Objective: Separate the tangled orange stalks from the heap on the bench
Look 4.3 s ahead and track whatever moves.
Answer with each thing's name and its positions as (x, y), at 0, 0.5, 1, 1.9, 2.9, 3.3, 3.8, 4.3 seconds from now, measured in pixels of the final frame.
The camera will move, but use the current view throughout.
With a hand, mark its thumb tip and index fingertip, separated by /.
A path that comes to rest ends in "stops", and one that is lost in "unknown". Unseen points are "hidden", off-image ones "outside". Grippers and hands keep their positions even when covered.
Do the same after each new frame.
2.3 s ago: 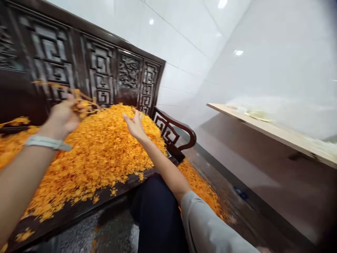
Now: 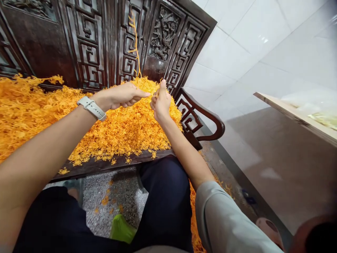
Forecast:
long branched orange stalks: (138, 67) (141, 63) (91, 57) (117, 72) (125, 90) (131, 89) (130, 89) (129, 97)
left hand: (151, 96)/(136, 96) (151, 81)/(138, 84) (103, 53)/(103, 61) (130, 68)/(130, 77) (144, 95)/(139, 97) (145, 94)/(144, 95) (145, 90)/(142, 96) (141, 101)/(138, 107)

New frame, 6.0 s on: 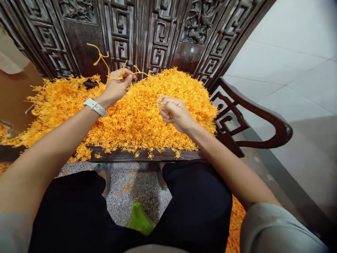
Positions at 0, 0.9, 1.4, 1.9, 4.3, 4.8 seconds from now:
clump of orange florets: hidden hidden hidden hidden (85, 73) (111, 71)
right hand: (158, 109)/(168, 114) (149, 184)/(154, 175) (169, 91)/(174, 70) (146, 122)/(154, 71) (127, 90)/(132, 97) (135, 88)/(134, 93)

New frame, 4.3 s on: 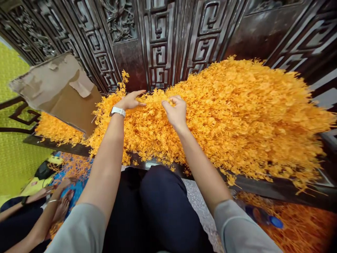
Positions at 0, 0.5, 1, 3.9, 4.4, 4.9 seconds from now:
clump of orange florets: (126, 88) (148, 81) (146, 96) (175, 73) (173, 76) (131, 86)
left hand: (146, 106)/(146, 90) (148, 86)/(150, 77) (143, 105)/(150, 93) (173, 86)/(166, 74) (170, 83)/(167, 81) (134, 81)/(129, 75)
right hand: (163, 100)/(168, 108) (172, 99)/(172, 103) (161, 105)/(160, 90) (216, 104)/(224, 97) (168, 105)/(173, 109) (197, 98)/(197, 103)

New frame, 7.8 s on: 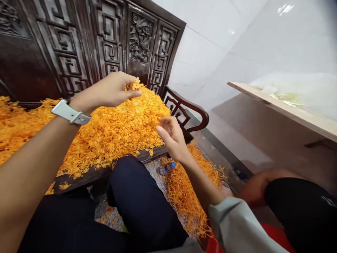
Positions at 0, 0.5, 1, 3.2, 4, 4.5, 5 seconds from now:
clump of orange florets: (134, 86) (116, 96) (98, 125) hidden hidden hidden hidden
small orange flower sprig: hidden hidden hidden (79, 91) (96, 110) (82, 87) (112, 104)
left hand: (143, 95)/(130, 94) (130, 102)/(118, 104) (87, 127)/(100, 125) (77, 90)/(78, 98) (91, 111)/(97, 111) (79, 87)/(81, 95) (110, 106)/(113, 104)
right hand: (156, 128)/(159, 124) (136, 99)/(132, 111) (115, 117)/(122, 130) (116, 110)/(123, 100) (112, 115)/(110, 121) (119, 110)/(110, 115) (126, 109)/(113, 117)

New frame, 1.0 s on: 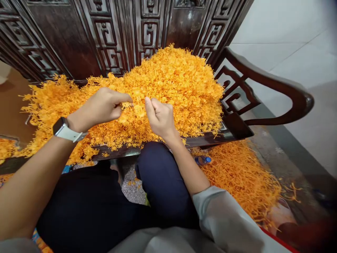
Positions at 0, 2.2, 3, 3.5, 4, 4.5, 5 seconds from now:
small orange flower sprig: hidden (109, 63) (128, 88) (112, 57) (144, 80) (102, 63) (114, 66)
left hand: (118, 109)/(131, 106) (106, 61)/(108, 73) (123, 89)/(128, 89) (108, 57)/(112, 69) (142, 83)/(146, 80) (97, 60)/(98, 71) (108, 60)/(107, 71)
right hand: (147, 99)/(154, 115) (148, 88)/(158, 74) (143, 95)/(142, 103) (152, 88)/(142, 94) (162, 86)/(145, 97) (163, 85)/(153, 84) (137, 94)/(140, 107)

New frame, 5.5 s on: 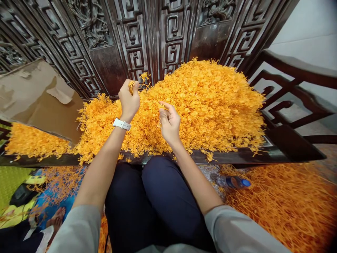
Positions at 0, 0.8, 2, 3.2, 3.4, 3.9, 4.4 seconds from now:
small orange flower sprig: (139, 84) hidden hidden (145, 95) (157, 102) (153, 101) (137, 96)
right hand: (160, 109)/(159, 107) (193, 108)/(192, 102) (157, 137)/(162, 142) unknown

